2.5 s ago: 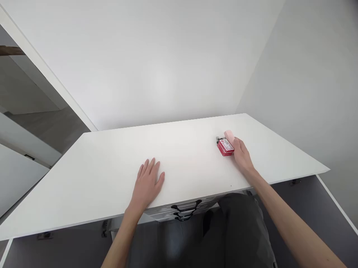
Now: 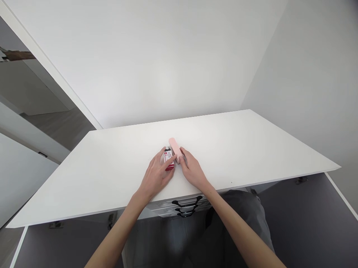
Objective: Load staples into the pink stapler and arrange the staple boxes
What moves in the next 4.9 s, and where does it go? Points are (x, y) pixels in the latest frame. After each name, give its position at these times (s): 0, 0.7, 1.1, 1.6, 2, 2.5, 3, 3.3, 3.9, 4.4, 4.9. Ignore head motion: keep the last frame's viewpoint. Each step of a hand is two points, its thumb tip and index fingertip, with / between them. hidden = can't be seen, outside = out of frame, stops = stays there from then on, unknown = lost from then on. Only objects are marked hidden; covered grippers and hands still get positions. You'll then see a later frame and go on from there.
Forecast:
red and white staple box: (168, 156) (150, 159) (117, 153) (109, 154) (103, 157) stops
red and white staple box: (169, 164) (153, 160) (122, 153) (116, 155) (114, 156) (116, 155) (114, 155) stops
red and white staple box: (169, 167) (155, 160) (127, 156) (125, 155) (125, 155) (127, 155) (123, 155) (120, 155) stops
black binder clips: (167, 149) (167, 149) (167, 149) (167, 149) (167, 149) (167, 149) (167, 149) (167, 149) (164, 149) (131, 146) (128, 148)
left hand: (173, 169)/(177, 156) (152, 162)/(154, 156) (123, 156)/(122, 149) (111, 154)/(114, 150) (107, 156)/(108, 153) (122, 154)/(118, 150) (124, 157)/(122, 149) (142, 160)/(143, 149) (164, 151)/(164, 147) (134, 148)/(131, 146) (150, 148)/(150, 142)

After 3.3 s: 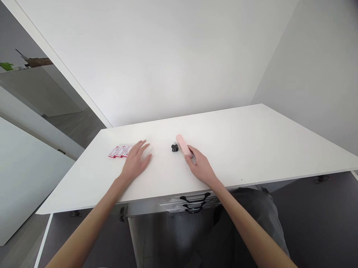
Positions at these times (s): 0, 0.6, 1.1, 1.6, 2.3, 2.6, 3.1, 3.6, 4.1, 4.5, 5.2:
pink stapler: (183, 146) (184, 146) (184, 146) (184, 146) (184, 152) (185, 151) (186, 151) (187, 151) stops
black binder clips: (175, 147) (171, 144) (139, 142) stops
left hand: (150, 155)/(150, 145) (171, 147)/(171, 143) (142, 144)/(139, 142) (158, 144)/(157, 138) (182, 156)/(181, 152) (185, 155)/(181, 156) (188, 158)/(184, 157) (187, 159)/(184, 155) (187, 158)/(186, 157) (187, 158)/(186, 157) (185, 160)/(185, 161)

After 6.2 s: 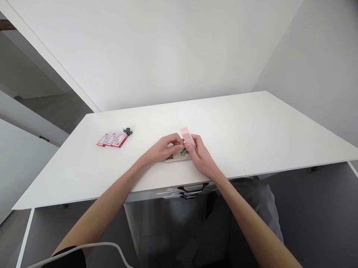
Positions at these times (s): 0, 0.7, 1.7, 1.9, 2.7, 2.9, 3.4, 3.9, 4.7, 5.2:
pink stapler: (186, 144) (187, 144) (186, 145) (187, 145) (186, 147) (186, 147) (186, 148) (186, 146) (182, 145) (176, 144)
silver strip of staples: hidden hidden hidden hidden hidden hidden (179, 146) (172, 135) (164, 127) (156, 126)
left hand: (185, 147)/(183, 149) (185, 153)/(184, 151) (185, 149)/(183, 151) (186, 150)/(184, 150) (184, 151)/(181, 153) (183, 150)/(179, 152) (180, 143)/(176, 147) (171, 129)/(175, 135) (164, 122)/(163, 127) (157, 120)/(158, 125)
right hand: (187, 143)/(185, 139) (187, 142)/(186, 140) (187, 143)/(185, 140) (187, 143)/(185, 141) (187, 145)/(183, 143) (187, 145)/(183, 143) (187, 145)/(184, 142) (187, 144)/(187, 141) (183, 147)/(184, 144) (179, 148)/(179, 144)

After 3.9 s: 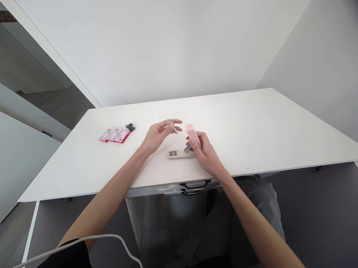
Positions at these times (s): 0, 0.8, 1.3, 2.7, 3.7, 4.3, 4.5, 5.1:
pink stapler: (190, 142) (185, 141) (179, 140) (137, 119) (129, 116) (130, 120) stops
silver strip of staples: (176, 131) (167, 123) (159, 121) (167, 124) (169, 127) (169, 126) (175, 129) (202, 142)
left hand: (174, 125)/(179, 131) (167, 117)/(166, 123) (160, 115)/(160, 120) (166, 120)/(162, 118) (145, 127)/(145, 125) (167, 128)/(170, 126) (166, 127)/(169, 128) (182, 136)/(182, 130)
right hand: (191, 140)/(190, 137) (186, 143)/(187, 140) (181, 144)/(181, 140) (168, 120)/(163, 130) (180, 138)/(179, 145) (179, 139)/(179, 145) (179, 138)/(179, 145) (195, 129)/(193, 130)

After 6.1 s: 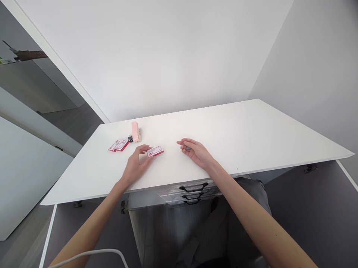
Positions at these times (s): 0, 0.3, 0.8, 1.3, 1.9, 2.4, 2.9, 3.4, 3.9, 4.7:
red and white staple box: (155, 151) (167, 143) (169, 145) (175, 152) (178, 155) (174, 156) (176, 157) (178, 157) (176, 157) (157, 155)
left hand: (152, 156)/(149, 148) (164, 148)/(160, 139) (167, 150)/(164, 141) (171, 155)/(169, 144) (168, 153)/(167, 145) (169, 154)/(169, 145) (169, 154)/(169, 146) (171, 155)/(170, 146) (173, 156)/(175, 147) (157, 159)/(154, 154)
right hand: (184, 141)/(183, 141) (184, 140)/(182, 141) (182, 141)/(180, 143) (191, 141)/(194, 137) (182, 143)/(176, 140) (176, 156)/(165, 146) (172, 160)/(165, 150) (181, 151)/(175, 148) (180, 154)/(172, 150) (185, 146)/(184, 142)

